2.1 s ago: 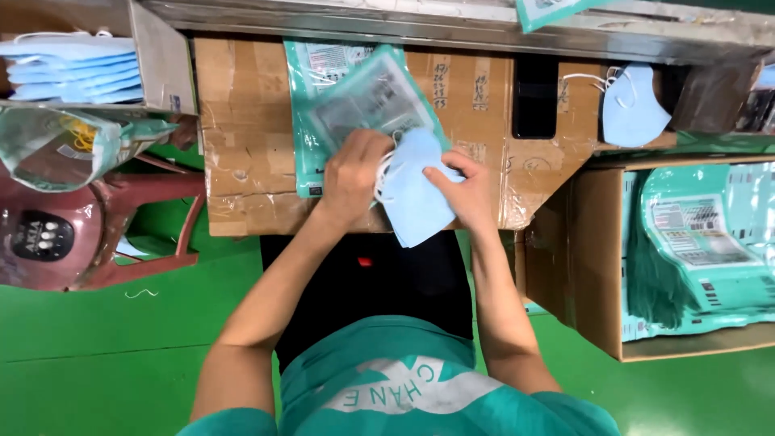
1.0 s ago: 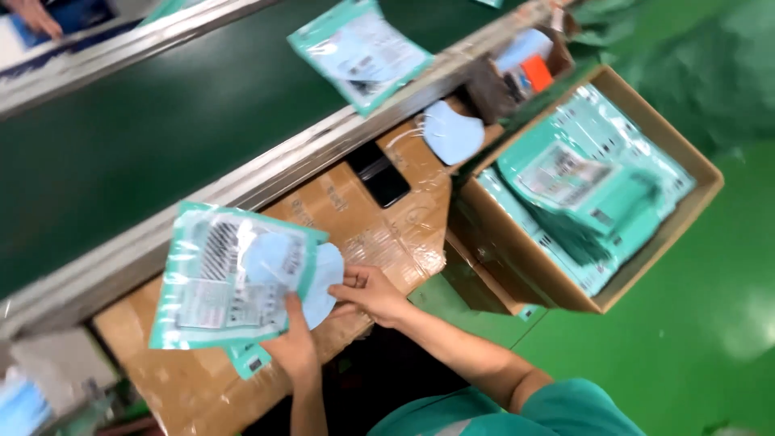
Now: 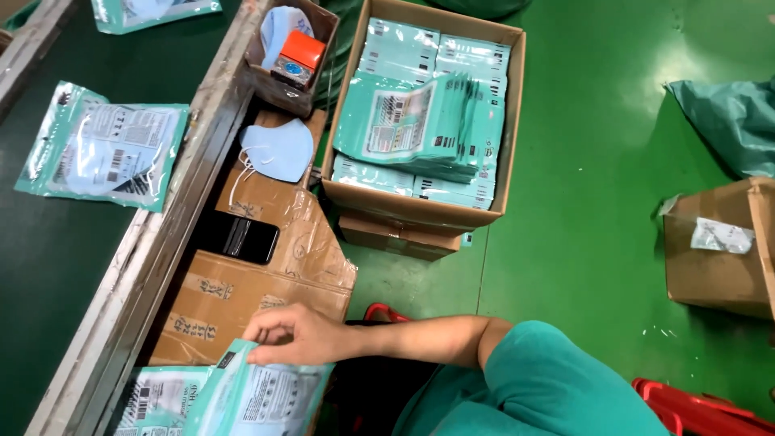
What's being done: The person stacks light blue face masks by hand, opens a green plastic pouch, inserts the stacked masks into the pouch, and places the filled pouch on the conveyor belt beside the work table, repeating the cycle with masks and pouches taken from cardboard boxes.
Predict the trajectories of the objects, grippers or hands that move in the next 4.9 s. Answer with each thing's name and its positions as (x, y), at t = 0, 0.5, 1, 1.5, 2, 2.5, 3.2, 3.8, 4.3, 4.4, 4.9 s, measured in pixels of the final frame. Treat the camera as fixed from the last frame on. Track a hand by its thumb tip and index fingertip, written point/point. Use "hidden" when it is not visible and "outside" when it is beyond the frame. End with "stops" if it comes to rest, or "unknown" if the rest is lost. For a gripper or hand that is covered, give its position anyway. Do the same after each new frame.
stack of light blue face masks: (260, 403) (270, 418) (280, 433) outside (284, 292) (139, 68) stops
green plastic pouch: (266, 394) (297, 361) (313, 375) outside (236, 341) (92, 129) stops
stack of light blue face masks: hidden hidden hidden hidden hidden hidden outside outside (235, 394) (240, 381) (255, 361)
right hand: (255, 360)/(246, 352) (272, 367)/(268, 355) (306, 366)/(300, 357) outside (269, 306)/(248, 280) (212, 409)/(176, 385) (206, 371)/(188, 350) (202, 368)/(185, 361) (249, 379)/(218, 363) (264, 372)/(223, 342) (276, 371)/(226, 301)

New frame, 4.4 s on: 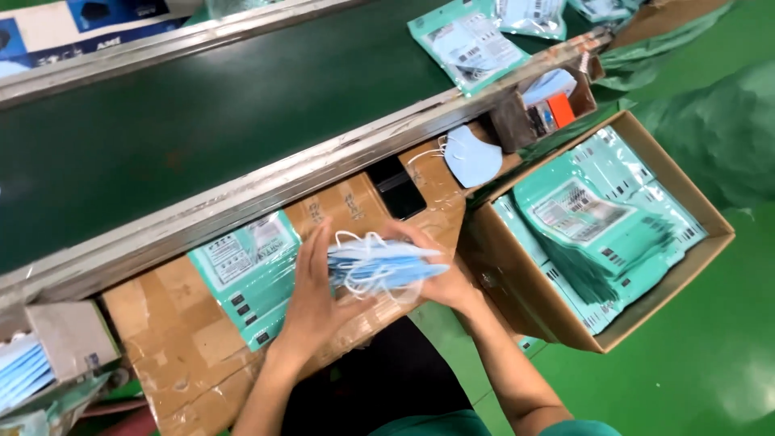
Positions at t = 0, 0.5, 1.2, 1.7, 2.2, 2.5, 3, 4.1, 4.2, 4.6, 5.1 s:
stack of light blue face masks: (381, 264) (368, 268) (376, 272) (375, 260) (321, 259) (290, 273) (312, 298) (269, 262) (282, 278) (285, 311) (286, 322)
green plastic pouch: (248, 266) (248, 266) (248, 266) (248, 266) (227, 269) (226, 250) (277, 254) (255, 261) (276, 274) (282, 303) (285, 319)
left hand: (372, 303)/(328, 226) (361, 290)/(341, 251) (377, 293)/(341, 245) (356, 293)/(326, 266) (243, 290)/(245, 276) (273, 273)/(264, 259) (294, 290)/(289, 288) (342, 329)/(345, 317) (305, 317)/(295, 296) (233, 329)/(228, 316) (250, 321)/(253, 317)
right hand: (389, 276)/(386, 233) (377, 287)/(395, 213) (374, 291)/(385, 232) (399, 262)/(395, 250) (345, 250)/(357, 228) (298, 257)/(302, 233) (315, 284)/(322, 268) (314, 276)/(309, 263) (321, 287)/(318, 265) (335, 270)/(337, 252) (327, 303)/(333, 293)

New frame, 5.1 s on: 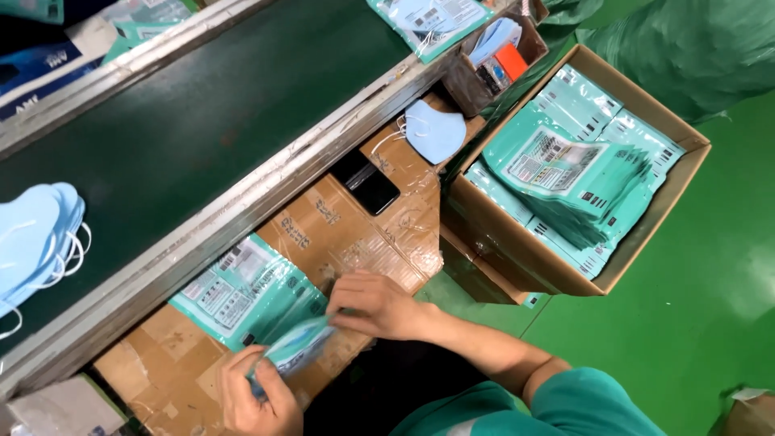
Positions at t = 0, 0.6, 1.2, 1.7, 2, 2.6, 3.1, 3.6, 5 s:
stack of light blue face masks: (297, 349) (319, 361) (314, 358) (411, 93) hidden hidden hidden hidden hidden
green plastic pouch: (294, 346) (314, 358) (307, 351) (417, 91) hidden hidden hidden hidden hidden
left hand: (261, 355)/(263, 351) (301, 345)/(301, 341) (265, 360)/(259, 350) (293, 343)/(272, 322) (330, 336)/(325, 319) outside outside/(209, 423) (240, 331)/(194, 340) (45, 266)/outside
right hand: (334, 321)/(337, 309) (330, 344)/(328, 330) (360, 325)/(346, 301) (461, 134)/(457, 129) (385, 194)/(375, 194) (336, 257)/(330, 260) (334, 258)/(328, 258) (292, 297)/(280, 258) (304, 266)/(296, 244)

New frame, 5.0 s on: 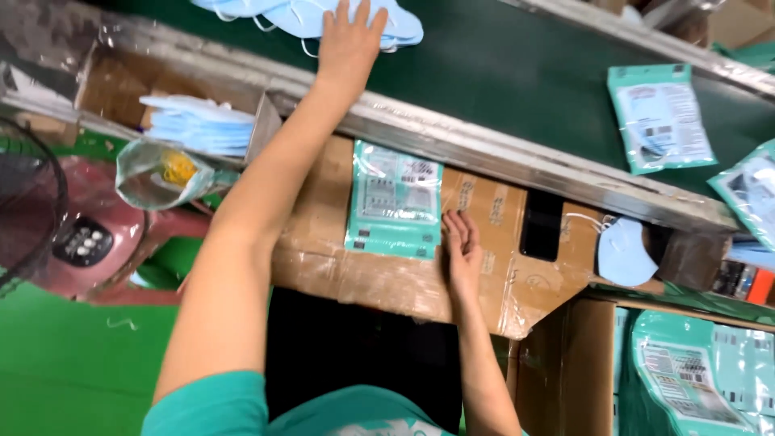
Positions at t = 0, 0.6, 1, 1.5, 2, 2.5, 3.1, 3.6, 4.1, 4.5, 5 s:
stack of light blue face masks: (327, 17) (511, 278) (494, 263) (510, 280) (491, 263) (487, 269) (474, 249) (442, 290) (514, 270) (507, 257) (508, 219)
green plastic pouch: (397, 191) (397, 191) (397, 191) (397, 191) (397, 191) (413, 214) (425, 212) (402, 221) (544, 201) (473, 195) (481, 182)
left hand: (372, 41)/(377, 2) (500, 295)/(529, 278) (481, 283)/(483, 214) (495, 296)/(491, 225) (422, 260)/(431, 236) (435, 250)/(431, 250) (453, 229)/(453, 229) (417, 268)/(427, 252) (510, 245)/(508, 223) (490, 250)/(477, 226) (513, 231)/(488, 192)
right hand: (453, 230)/(461, 211) (496, 286)/(520, 262) (487, 282)/(534, 246) (494, 287)/(541, 251) (506, 278)/(514, 267) (484, 267)/(481, 252) (480, 245)/(465, 234) (456, 280)/(464, 271) (541, 272)/(550, 270) (536, 253)/(591, 250) (534, 242)/(563, 245)

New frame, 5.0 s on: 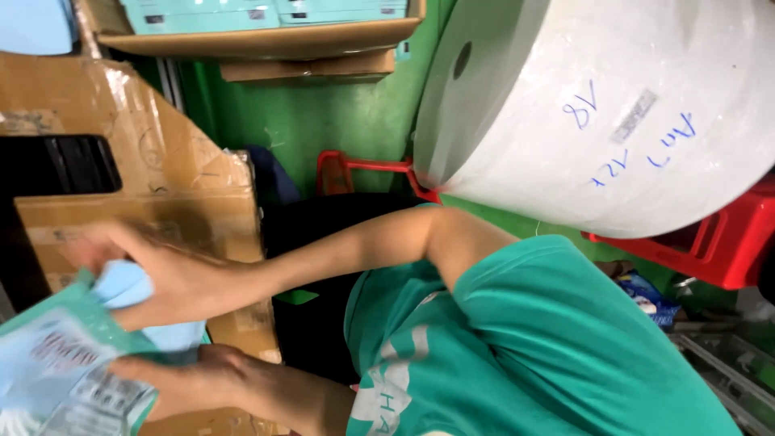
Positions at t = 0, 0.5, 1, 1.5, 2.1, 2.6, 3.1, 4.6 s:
stack of light blue face masks: (103, 327) (83, 365) (124, 417) outside outside outside outside outside
green plastic pouch: (67, 369) (102, 362) (161, 330) outside outside (201, 401) outside outside
left hand: (118, 364)/(77, 396) (199, 325)/(173, 299) (221, 384)/(154, 434) outside outside outside unknown
right hand: (117, 331)/(87, 256) (179, 311)/(165, 310) (176, 269)/(165, 268) (182, 393)/(158, 399) (179, 368)/(177, 361) (204, 314)/(171, 300) (3, 319)/outside (117, 297)/(89, 293)

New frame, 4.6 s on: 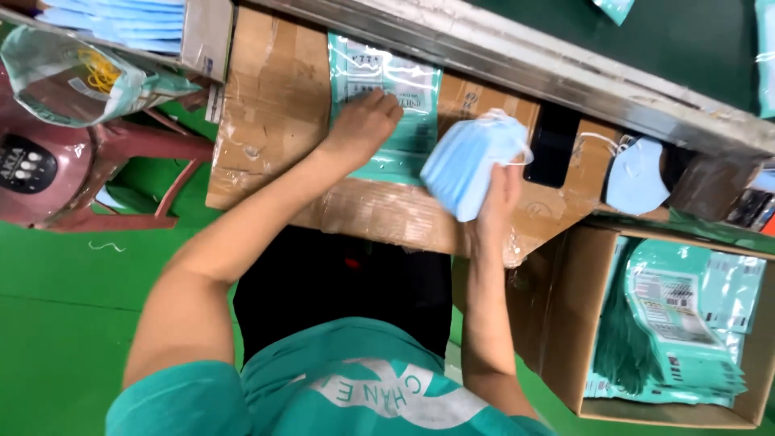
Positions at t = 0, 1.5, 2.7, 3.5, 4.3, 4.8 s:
stack of light blue face masks: (472, 163) (291, 150) (421, 152) (445, 190) (421, 172) (465, 135)
green plastic pouch: (385, 97) (385, 97) (377, 94) (426, 103) (400, 122) (435, 101)
left hand: (383, 124)/(392, 115) (269, 176)/(263, 153) (399, 132)/(413, 115) (395, 168)/(385, 146) (398, 175)/(395, 164) (405, 191)/(409, 187)
right hand: (502, 160)/(504, 141) (357, 152)/(351, 132) (447, 146)/(447, 130) (469, 178)/(475, 176) (427, 205)/(423, 192) (455, 187)/(450, 170)

